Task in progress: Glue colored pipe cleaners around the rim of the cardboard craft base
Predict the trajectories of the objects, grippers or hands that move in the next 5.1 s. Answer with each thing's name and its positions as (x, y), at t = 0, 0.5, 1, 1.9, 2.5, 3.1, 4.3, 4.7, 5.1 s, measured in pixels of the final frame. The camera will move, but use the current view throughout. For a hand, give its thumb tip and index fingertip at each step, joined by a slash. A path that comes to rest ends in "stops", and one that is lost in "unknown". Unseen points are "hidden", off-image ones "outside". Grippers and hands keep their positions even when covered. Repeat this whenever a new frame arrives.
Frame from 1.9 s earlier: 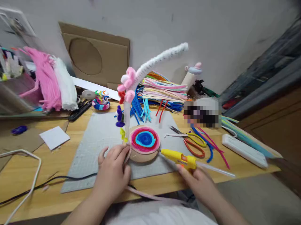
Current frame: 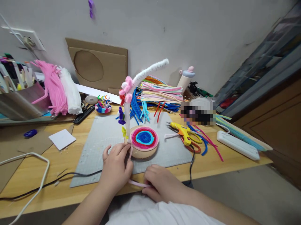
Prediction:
pale pink pipe cleaner: (142, 185) (156, 168) (161, 160) (145, 174) (145, 156) (151, 153) (154, 151) stops
left hand: (127, 158)/(133, 147) (126, 158)/(133, 147) (128, 156)/(133, 147) (127, 157)/(134, 147) (128, 156)/(135, 147) (129, 156)/(135, 147) (144, 163)/(149, 151) stops
right hand: (145, 193)/(147, 187) (171, 179)/(159, 170) (181, 164)/(168, 164) (144, 173)/(134, 165) (152, 162)/(146, 164) (157, 153)/(157, 155) (159, 148)/(159, 150) (161, 147)/(161, 150) (158, 147)/(157, 149)

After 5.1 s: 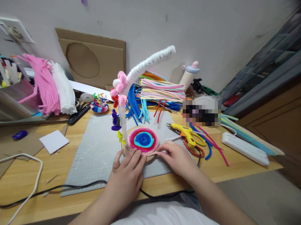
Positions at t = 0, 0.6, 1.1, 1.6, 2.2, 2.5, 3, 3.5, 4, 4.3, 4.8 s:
round cardboard craft base with flowered white stem: (142, 143) (143, 143) (142, 143) (137, 144) (135, 144) (134, 144) (135, 144) (135, 144) (136, 160) (142, 175) (138, 169)
pale pink pipe cleaner: (153, 154) (154, 152) (154, 151) (150, 152) (147, 157) (147, 154) (149, 153) (151, 152) (153, 169) (160, 185) (166, 176)
left hand: (142, 169)/(148, 157) (142, 169)/(147, 156) (134, 167)/(138, 155) (122, 153)/(113, 140) (129, 161)/(133, 149) (134, 166)/(142, 156) (131, 170)/(142, 157) (130, 162)/(118, 131) (128, 186)/(113, 136) (129, 216)/(115, 145) (131, 198)/(117, 157)
right hand: (158, 151)/(157, 153) (160, 149)/(161, 151) (158, 146)/(157, 141) (151, 149)/(150, 148) (144, 156)/(148, 160) (147, 154)/(150, 153) (150, 154)/(148, 142) (150, 156)/(144, 136) (154, 173)/(148, 153) (161, 189)/(157, 167) (154, 178)/(157, 165)

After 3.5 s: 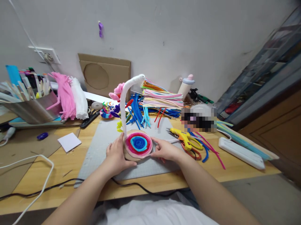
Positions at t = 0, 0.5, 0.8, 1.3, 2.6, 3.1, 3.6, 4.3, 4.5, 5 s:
round cardboard craft base with flowered white stem: (138, 146) (139, 158) (143, 169) (140, 163) (141, 155) (142, 158) stops
pale pink pipe cleaner: (151, 153) (153, 165) (159, 178) (163, 170) (139, 174) (147, 170) (150, 169) (150, 177) (150, 181) (152, 173)
left hand: (133, 161)/(123, 133) (131, 178)/(120, 137) (132, 198)/(121, 144) (134, 186)/(124, 153) (131, 171)/(139, 154) (141, 174)/(146, 154) (137, 175)/(140, 169) (133, 184)/(141, 175) (134, 183)/(142, 174) (135, 179)/(143, 177)
right hand: (151, 156)/(146, 139) (153, 168)/(149, 152) (159, 180)/(156, 164) (153, 170)/(156, 162) (147, 187)/(144, 186) (152, 177)/(146, 166) (159, 173)/(153, 165) (160, 185)/(151, 186) (153, 189)/(152, 196) (165, 179)/(155, 172)

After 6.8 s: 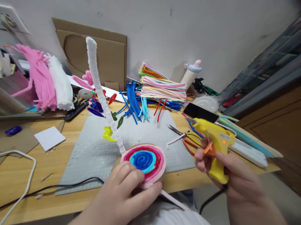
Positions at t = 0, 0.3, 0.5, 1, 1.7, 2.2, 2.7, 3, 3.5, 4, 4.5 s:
yellow hot glue gun: (217, 141) (211, 173) (203, 178) (198, 178) hidden hidden (225, 199) (186, 133) (171, 131) stops
pale pink pipe cleaner: (174, 201) (170, 199) (164, 196) (162, 197) (163, 197) (163, 197) (165, 197) (168, 197) (161, 195) (151, 181) (150, 183)
left hand: (147, 192)/(160, 185) (149, 185)/(157, 188) (147, 185)/(157, 189) (147, 184)/(157, 191) (146, 184)/(157, 190) (147, 185)/(157, 191) (146, 184)/(156, 191) (143, 188)/(153, 190) (142, 187)/(152, 188) (141, 185)/(148, 190) (134, 187)/(145, 184)
right hand: (211, 150)/(200, 143) (202, 183)/(189, 183) (194, 186)/(186, 188) (191, 184)/(177, 180) unknown

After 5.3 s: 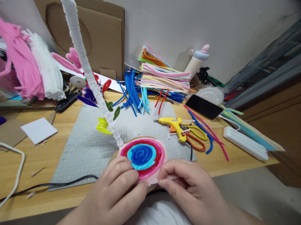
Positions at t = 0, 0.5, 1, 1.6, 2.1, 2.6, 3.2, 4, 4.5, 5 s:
round cardboard craft base with flowered white stem: (142, 157) (141, 157) (142, 157) (141, 157) (141, 157) (141, 157) (142, 157) (144, 154) (144, 154) (148, 144)
pale pink pipe cleaner: (155, 181) (154, 181) (156, 180) (156, 180) (156, 179) (157, 179) (157, 179) (188, 171) (194, 172) (196, 159)
scissors with red and yellow handles: (190, 133) (190, 133) (190, 133) (190, 133) (190, 133) (190, 133) (190, 133) (194, 133) (213, 129) (204, 151)
left hand: (138, 190)/(147, 187) (136, 186)/(145, 185) (139, 188)/(151, 185) (139, 188)/(151, 187) (136, 186)/(148, 179) (138, 188)/(152, 183) (138, 189)/(151, 182) (138, 181)/(154, 175) (138, 177)/(155, 171) (145, 161)/(158, 150)
right hand: (161, 180)/(160, 187) (159, 180)/(159, 187) (158, 180)/(159, 187) (158, 180)/(160, 188) (158, 180)/(160, 187) (158, 179)/(160, 188) (158, 179)/(159, 186) (202, 135)/(197, 131) (225, 133)/(224, 136) unknown

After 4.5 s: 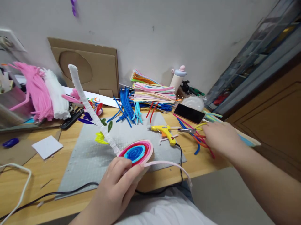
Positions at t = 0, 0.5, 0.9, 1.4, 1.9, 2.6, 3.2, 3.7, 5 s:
round cardboard craft base with flowered white stem: (135, 155) (138, 147) (138, 146) (138, 145) (138, 145) (139, 143) (131, 150) (131, 150) (128, 152)
pale pink pipe cleaner: (173, 164) (173, 154) (170, 150) (170, 145) (164, 142) (161, 140) (165, 141) (165, 140) (180, 155)
scissors with red and yellow handles: (195, 132) (187, 150) (176, 173) (163, 161) (163, 159) (163, 158) (164, 159) (164, 157) (191, 133)
left hand: (132, 175)/(144, 166) (136, 160)/(145, 150) (139, 157)/(145, 150) (139, 157)/(144, 151) (140, 157)/(144, 152) (144, 155)/(141, 141) (160, 137)/(159, 142) (160, 136)/(160, 140) (157, 134)/(158, 139)

